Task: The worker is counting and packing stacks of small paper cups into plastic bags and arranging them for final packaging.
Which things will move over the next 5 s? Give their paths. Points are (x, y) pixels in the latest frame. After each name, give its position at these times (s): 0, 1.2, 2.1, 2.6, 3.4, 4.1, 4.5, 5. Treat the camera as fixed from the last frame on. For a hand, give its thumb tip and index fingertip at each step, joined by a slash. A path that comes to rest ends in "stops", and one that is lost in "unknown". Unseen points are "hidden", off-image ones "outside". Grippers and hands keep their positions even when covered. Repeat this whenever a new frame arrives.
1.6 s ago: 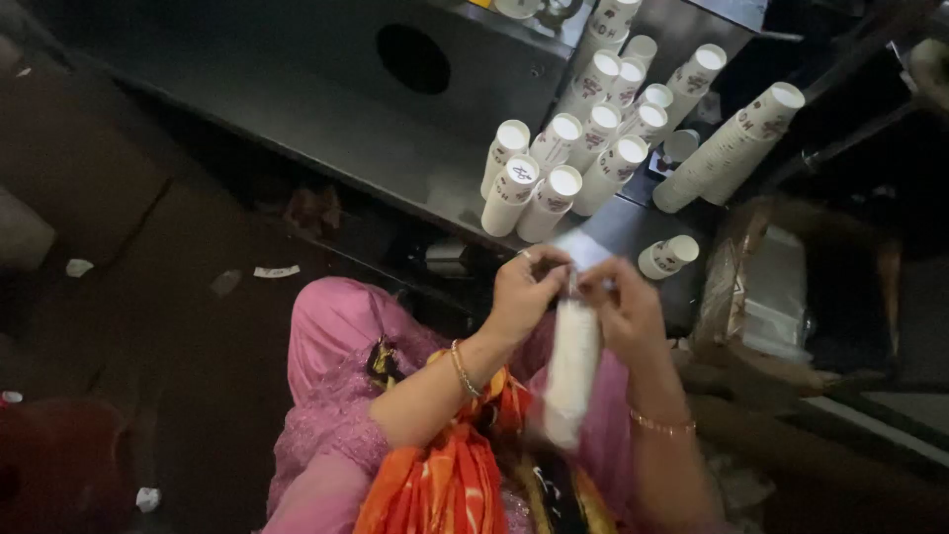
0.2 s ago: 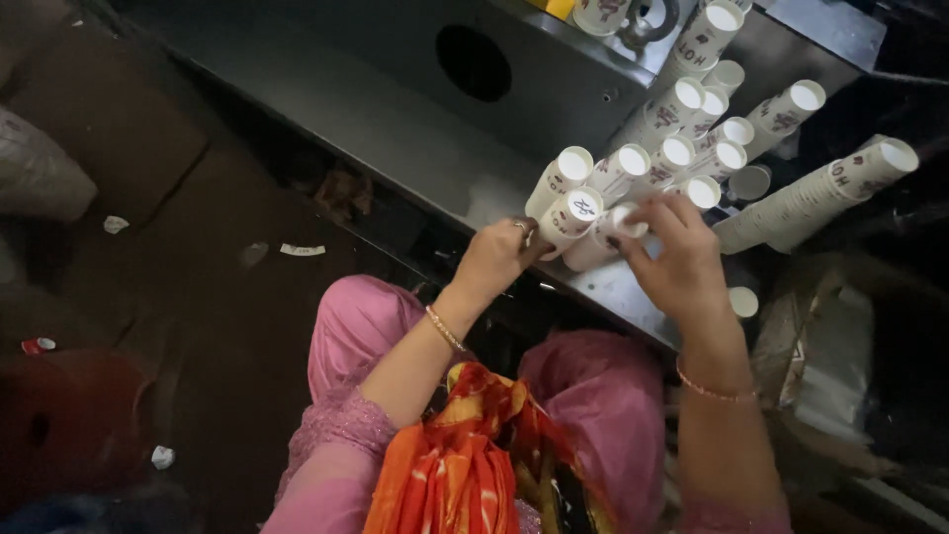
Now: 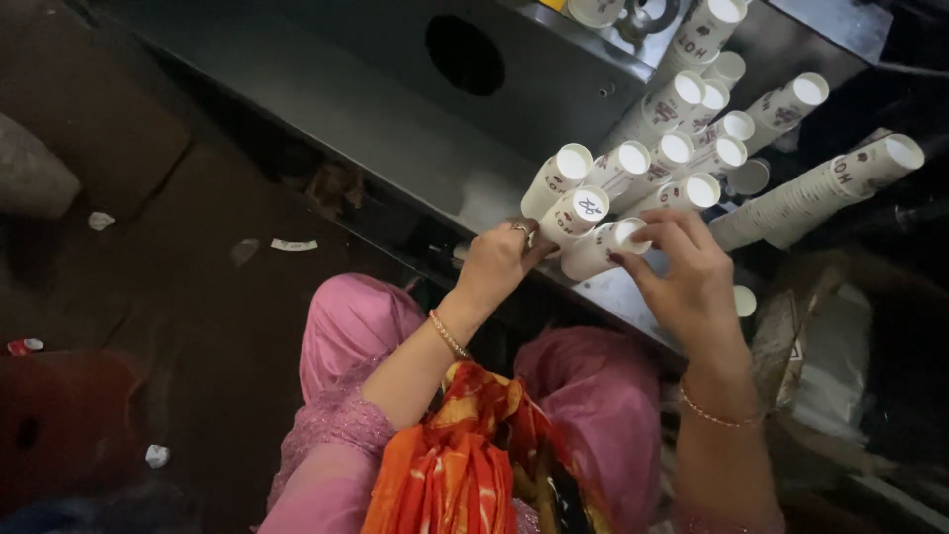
stack of white paper cups: (678, 199) (678, 199) (678, 199) (678, 199) (678, 199) (640, 275) (650, 411) (663, 464)
stack of white paper cups: (603, 249) (610, 226) stops
clear plastic bag: hidden hidden (726, 374) (694, 405) (707, 297) (714, 258) (612, 393) (600, 439)
left hand: (550, 246)/(536, 230) (571, 287)/(570, 279) (699, 332)/(696, 290) (646, 344)/(671, 324) (634, 275)/(647, 267) (591, 259)/(591, 260) (634, 265)/(640, 258) (661, 397)/(659, 371)
right hand: (620, 254)/(640, 235) (725, 261)/(734, 248) (742, 371)/(739, 358) (689, 375)/(683, 361) (691, 254)/(689, 250) (636, 256)/(640, 247) (654, 293)/(654, 294) (660, 414)/(668, 390)

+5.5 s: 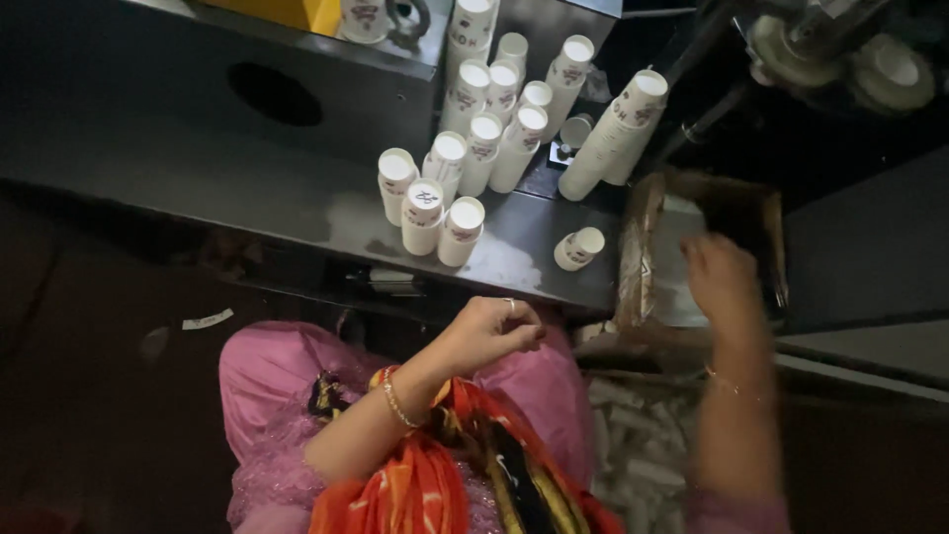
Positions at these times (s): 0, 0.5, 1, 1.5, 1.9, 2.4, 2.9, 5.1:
stack of white paper cups: (516, 148) (516, 148) (516, 148) (487, 190) (472, 271) (486, 261) (486, 261) hidden
clear plastic bag: hidden (679, 268) (512, 374) (506, 402) (505, 415) (513, 397) (560, 386) hidden
left hand: (534, 334)/(537, 332) (543, 298)/(547, 295) (510, 307)/(497, 315) (509, 356)/(515, 346) (508, 371)/(521, 361) (491, 331)/(498, 307) (505, 344)/(511, 333) (569, 343)/(576, 329)
right hand: (689, 250)/(686, 250) (705, 264)/(709, 255) (556, 291)/(557, 286) (509, 197)/(521, 167) (492, 275)/(500, 248) (530, 355)/(530, 358) (520, 314)/(523, 319) unknown

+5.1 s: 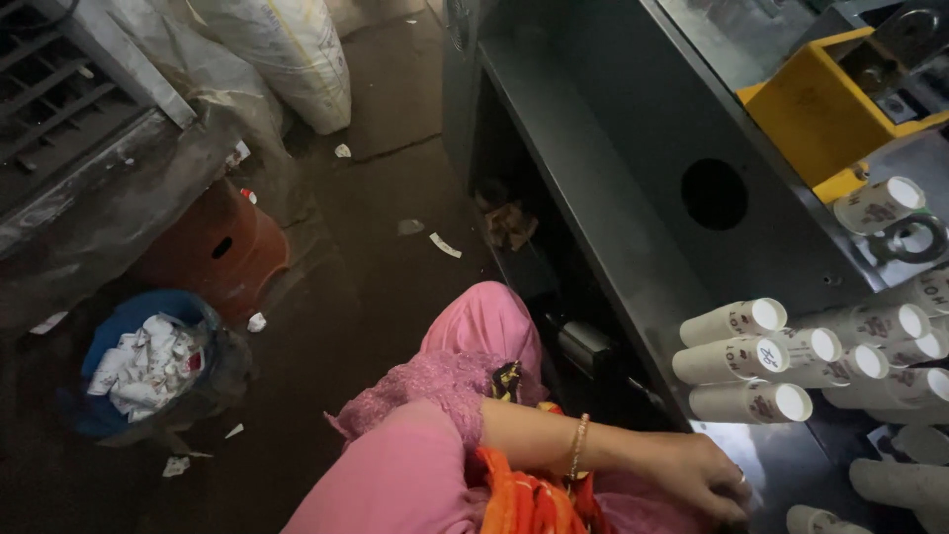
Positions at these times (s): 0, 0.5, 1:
left hand: (738, 520)/(746, 515) (769, 518)/(764, 512) (717, 457)/(718, 458)

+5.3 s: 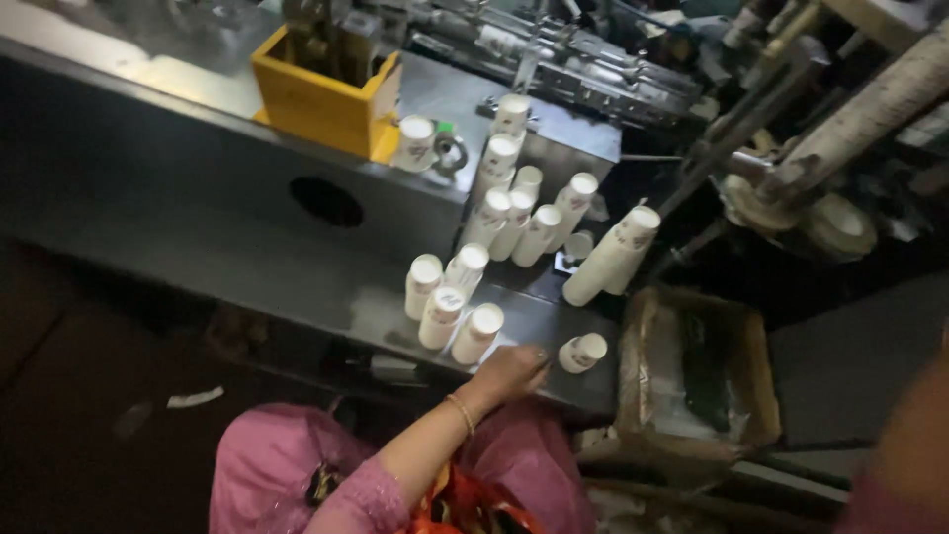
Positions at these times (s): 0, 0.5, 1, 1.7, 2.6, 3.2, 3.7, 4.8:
long stack of paper cups: hidden hidden hidden (544, 353) (525, 359) (604, 334) (526, 373) (493, 374)
left hand: (548, 373)/(545, 366) (553, 363)/(546, 358) (544, 343)/(542, 343) (504, 398)/(495, 369) (496, 385)/(486, 396) (510, 379)/(500, 388) (486, 402)/(483, 401) (493, 387)/(494, 390)

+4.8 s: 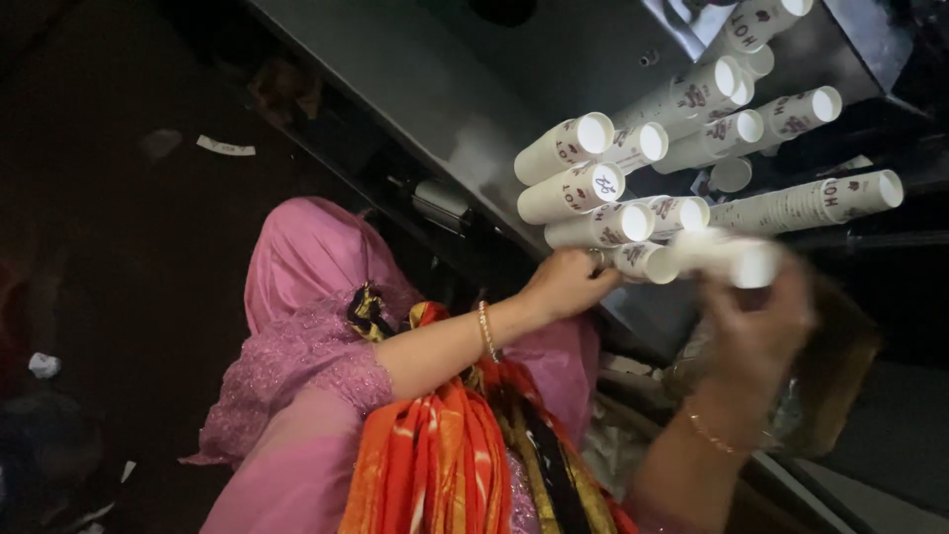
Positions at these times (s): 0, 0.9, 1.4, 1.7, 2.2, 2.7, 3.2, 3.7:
stack of white paper cups: (709, 141) (662, 278) (660, 275) (665, 283) (694, 262) stops
long stack of paper cups: (635, 263) (653, 230) stops
left hand: (621, 274)/(613, 274) (594, 267)/(579, 271) (631, 282)/(606, 282) (642, 296)/(631, 291) (639, 308)/(617, 302) (609, 292)/(597, 287) (612, 294)/(596, 300) (614, 301)/(596, 300)
right hand: (698, 265)/(738, 238) (679, 300)/(700, 263) (696, 308)/(724, 261) (691, 308)/(713, 293) (763, 261)/(792, 246) (831, 310)/(843, 307) (869, 347)/(866, 348) (803, 292)/(795, 285)

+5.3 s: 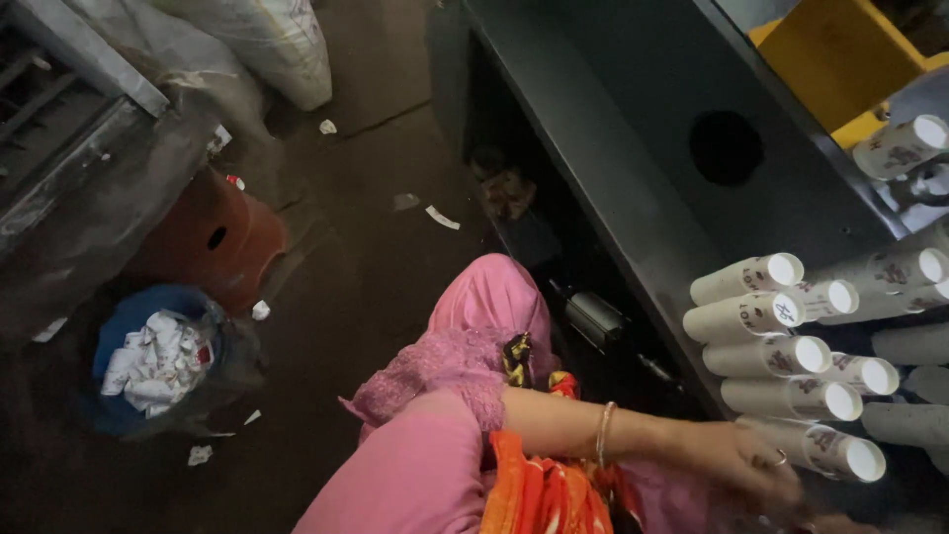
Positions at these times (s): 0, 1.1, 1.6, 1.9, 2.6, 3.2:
stack of white paper cups: (816, 449) (788, 438) (784, 494) outside outside hidden
clear plastic bag: hidden (844, 446) (824, 503) outside outside hidden
left hand: (787, 494)/(782, 498) (723, 415)/(723, 402) (800, 466)/(809, 464) (744, 500)/(781, 481) (758, 447)/(756, 436) (769, 429)/(767, 422)

